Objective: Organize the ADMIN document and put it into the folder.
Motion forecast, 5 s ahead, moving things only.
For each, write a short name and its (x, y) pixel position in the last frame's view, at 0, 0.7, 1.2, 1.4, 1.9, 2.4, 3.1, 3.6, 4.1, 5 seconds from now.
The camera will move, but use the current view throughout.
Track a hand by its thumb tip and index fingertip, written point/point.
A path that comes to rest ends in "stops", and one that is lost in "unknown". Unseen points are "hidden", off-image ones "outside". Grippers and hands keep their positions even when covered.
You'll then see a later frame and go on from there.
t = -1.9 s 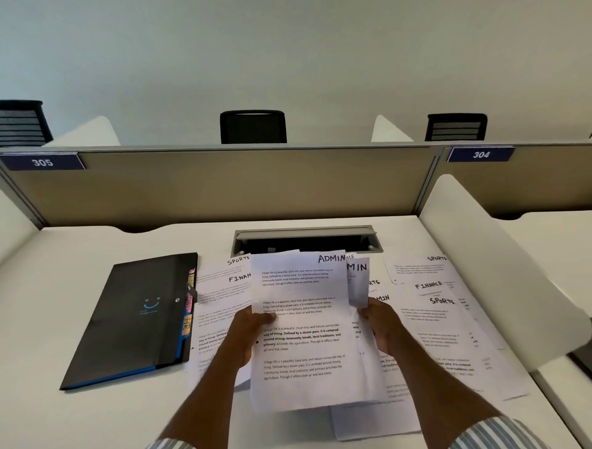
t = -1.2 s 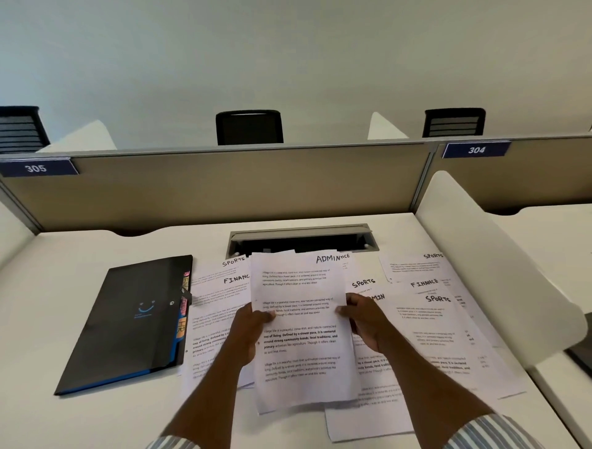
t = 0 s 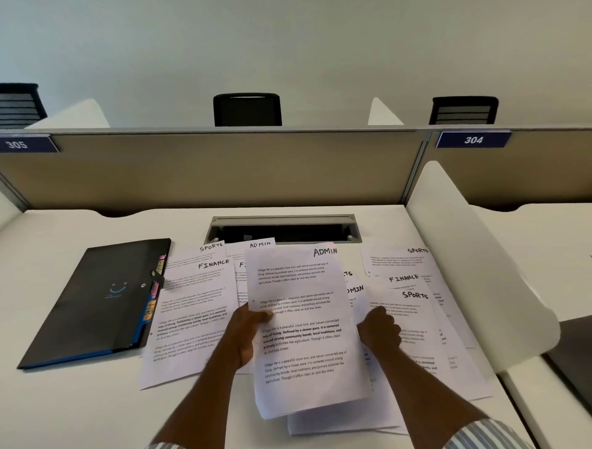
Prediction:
stack of ADMIN papers: (303, 326) (316, 325) (322, 333) (327, 333) (324, 329) (313, 323) (221, 303) (199, 294) (203, 294) (244, 287)
ADMIN sheet: (342, 356) (373, 326) (380, 334) hidden hidden hidden hidden hidden hidden hidden
ADMIN sheet: (240, 292) (240, 292) (240, 292) (240, 292) (240, 292) (240, 292) (233, 282) (228, 276) (230, 274) (293, 264)
left hand: (276, 317)/(277, 305) (284, 316)/(287, 303) (292, 319)/(294, 310) (292, 318)/(294, 308) (294, 319)/(293, 305) (286, 322)/(285, 306) (190, 308)/(192, 292) (171, 298)/(176, 284) (175, 296)/(179, 283) (212, 286)/(223, 273)
right hand: (361, 324)/(377, 318) (383, 302)/(377, 308) (371, 312)/(361, 307) (367, 296)/(355, 299) (348, 315)/(341, 301) (338, 310)/(333, 304) (291, 290)/(294, 299) (263, 281)/(279, 280) (270, 283)/(272, 286) (351, 270)/(354, 267)

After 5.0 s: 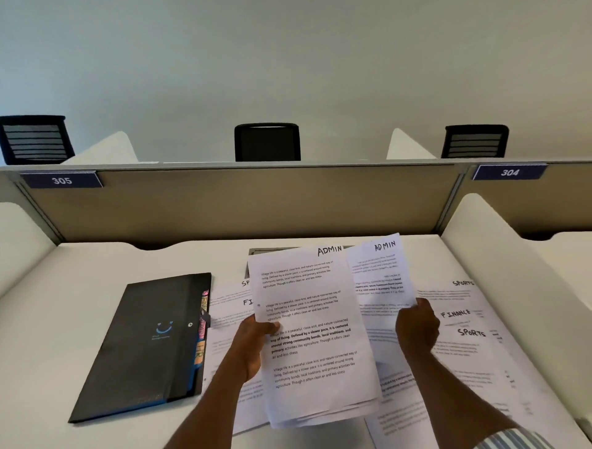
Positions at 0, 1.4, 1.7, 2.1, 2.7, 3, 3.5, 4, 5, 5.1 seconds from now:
stack of ADMIN papers: (313, 331) (387, 306) (391, 311) (388, 315) (364, 309) (332, 315) (286, 324) (270, 331) (271, 323) (272, 322)
left hand: (283, 332)/(286, 315) (365, 318)/(359, 298) (368, 319)/(368, 310) (373, 330)/(364, 324) (334, 321)/(332, 314) (300, 332)/(302, 320) (226, 331)/(232, 343) (201, 364)/(179, 358) (214, 341)/(196, 336) (213, 335)/(193, 332)
right hand: (415, 310)/(416, 306) (414, 310)/(406, 299) (415, 319)/(409, 306) (414, 336)/(407, 323) (390, 322)/(386, 313) (358, 321)/(352, 313) (315, 335)/(312, 326) (296, 340)/(294, 332) (295, 332)/(293, 323) (296, 330)/(294, 322)

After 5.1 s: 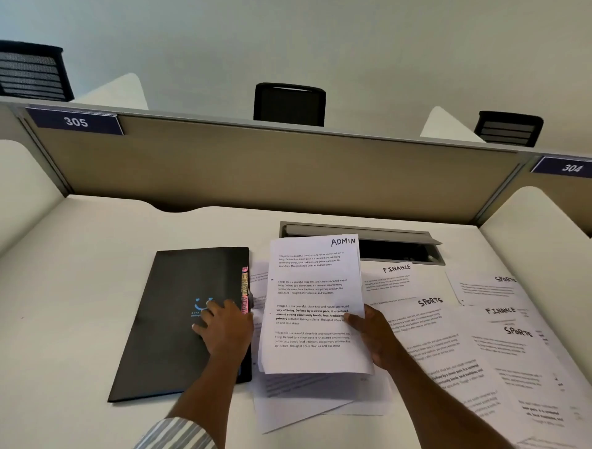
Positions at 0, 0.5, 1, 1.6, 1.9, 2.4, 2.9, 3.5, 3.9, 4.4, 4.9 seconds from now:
stack of ADMIN papers: (315, 305) (312, 301) (315, 300) (317, 302) (318, 303) (317, 304) (317, 304) (317, 299) (318, 299) (291, 280) (276, 275)
black smiley folder: (185, 320) (185, 320) (184, 321) (184, 321) (183, 320) (184, 321) (184, 321) (184, 321) (181, 320) (179, 306) (193, 300)
left hand: (251, 312)/(228, 307) (252, 294)/(226, 295) (253, 292)/(231, 292) (256, 295)/(242, 295) (250, 294)/(242, 291) (260, 292)/(248, 284) (254, 292)/(247, 281) (259, 288)/(247, 285) (249, 288)/(245, 285) (231, 272)/(225, 257) (235, 269)/(231, 245)
right hand: (343, 316)/(340, 306) (339, 311)/(336, 302) (343, 309)/(338, 299) (343, 310)/(340, 301) (344, 311)/(341, 301) (343, 312)/(340, 302) (342, 311)/(339, 302) (345, 308)/(340, 299) (344, 308)/(340, 299) (322, 289)/(317, 282) (308, 279)/(303, 273)

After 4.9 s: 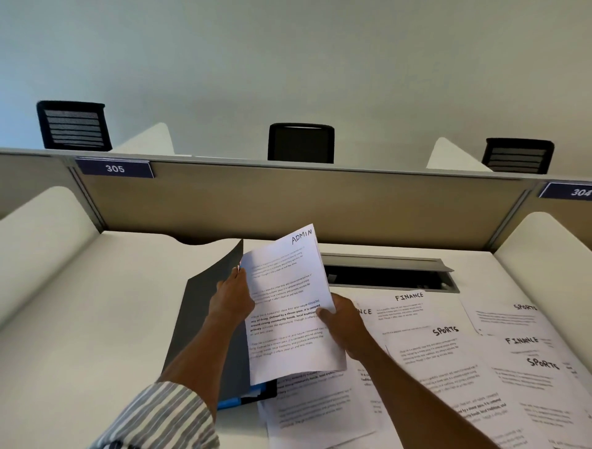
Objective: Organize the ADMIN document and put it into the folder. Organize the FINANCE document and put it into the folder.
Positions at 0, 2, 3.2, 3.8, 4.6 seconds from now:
black smiley folder: (211, 329) (232, 332) (223, 344) stops
left hand: (250, 298)/(246, 275) (271, 301)/(263, 269) (308, 318)/(294, 289) (342, 384)/(315, 353) (344, 384)/(334, 368)
right hand: (318, 307)/(314, 301) (272, 327)/(270, 315) (318, 328)/(331, 309) (359, 369)/(366, 356) (338, 367)/(342, 368)

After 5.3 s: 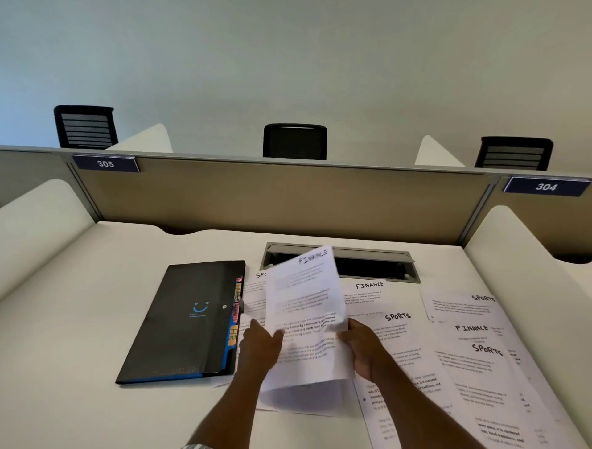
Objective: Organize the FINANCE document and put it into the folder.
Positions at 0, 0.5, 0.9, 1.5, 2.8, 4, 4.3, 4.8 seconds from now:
FINANCE papers: (305, 319) (293, 322) (276, 329) (269, 330) (334, 332) (324, 331) (328, 329) (329, 324)
FINANCE sheet: hidden hidden (319, 352) (314, 349) (371, 326) hidden hidden hidden
left hand: (285, 330)/(263, 326) (267, 321)/(267, 315) (247, 328)/(249, 321) (238, 328)/(240, 321) (314, 332)/(312, 320) (300, 329)/(299, 317) (304, 326)/(305, 313) (310, 319)/(311, 307)
right hand: (337, 340)/(327, 329) (332, 350)/(323, 335) (332, 337)/(338, 346) (318, 349)/(342, 341) (387, 329)/(377, 333) (385, 303)/(391, 309) (370, 298)/(388, 300) (374, 306)/(385, 305)

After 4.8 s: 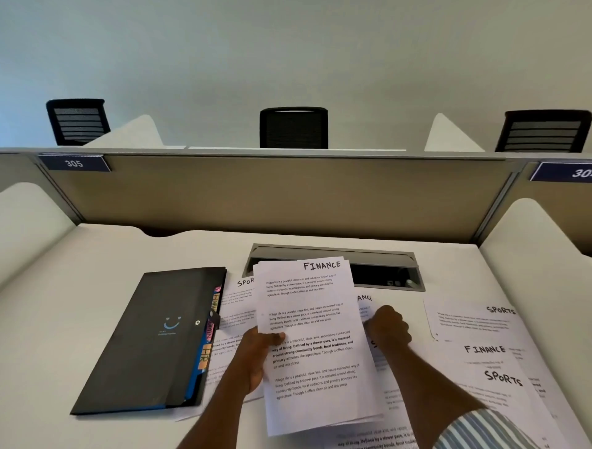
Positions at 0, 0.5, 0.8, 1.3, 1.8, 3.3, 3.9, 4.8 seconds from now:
FINANCE papers: (314, 343) (324, 335) (334, 329) (333, 291) (346, 300) (377, 389) (394, 370) (406, 362)
FINANCE sheet: (364, 331) (377, 326) (391, 313) (404, 285) (410, 294) hidden hidden hidden
FINANCE sheet: (481, 362) (481, 362) (481, 362) (481, 362) (481, 362) (481, 362) (481, 362) (479, 344)
SPORTS sheet: (501, 412) (501, 412) (501, 412) (501, 412) (501, 412) (501, 412) (501, 412) (494, 432)
left hand: (285, 345)/(288, 328) (299, 336)/(299, 318) (309, 334)/(309, 315) (305, 291)/(299, 281) (309, 300)/(306, 287) (339, 385)/(345, 359) (351, 363)/(355, 343) (368, 355)/(370, 335)
right hand: (367, 322)/(381, 320) (381, 310)/(393, 313) (393, 290)/(398, 286) (401, 248)/(393, 247) (398, 258)/(385, 253) (409, 358)/(407, 337) (524, 406)/(547, 403) (521, 383)/(530, 394)

